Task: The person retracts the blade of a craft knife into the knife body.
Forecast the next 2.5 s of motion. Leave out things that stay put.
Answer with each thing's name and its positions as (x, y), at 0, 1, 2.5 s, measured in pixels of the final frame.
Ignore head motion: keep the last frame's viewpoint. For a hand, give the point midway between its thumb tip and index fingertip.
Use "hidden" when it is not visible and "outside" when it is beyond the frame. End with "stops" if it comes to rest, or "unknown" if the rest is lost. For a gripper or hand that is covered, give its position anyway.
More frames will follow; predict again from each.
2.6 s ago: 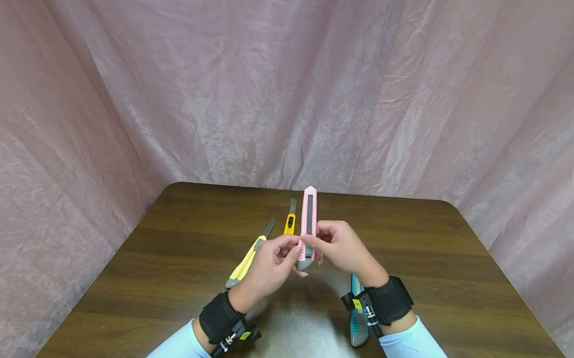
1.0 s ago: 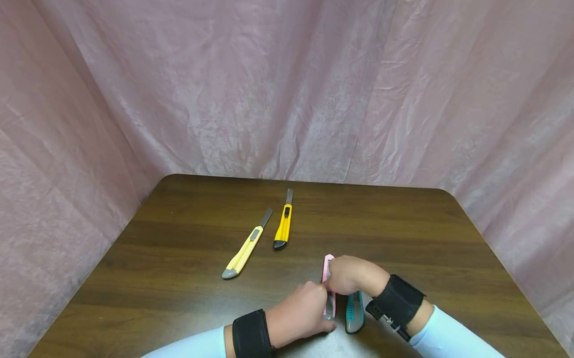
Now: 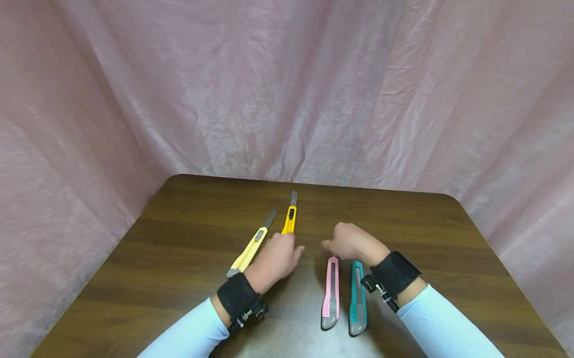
bright yellow craft knife with black end: (289, 225) (305, 224) (322, 241)
left hand: (298, 251) (302, 240) (319, 263)
right hand: (326, 250) (315, 217) (321, 218)

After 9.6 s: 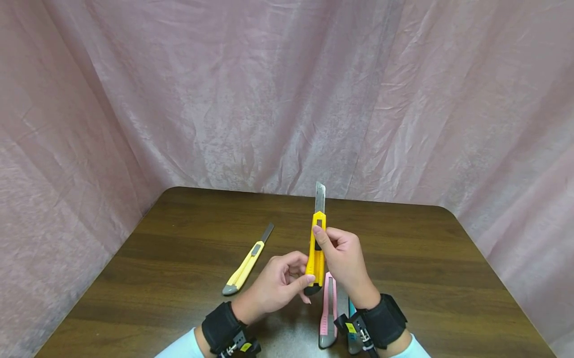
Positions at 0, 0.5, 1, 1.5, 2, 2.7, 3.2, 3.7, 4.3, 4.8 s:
left hand: (313, 274) (312, 274) (312, 273) (312, 271) (311, 271) (309, 268) (310, 268) (309, 266) stops

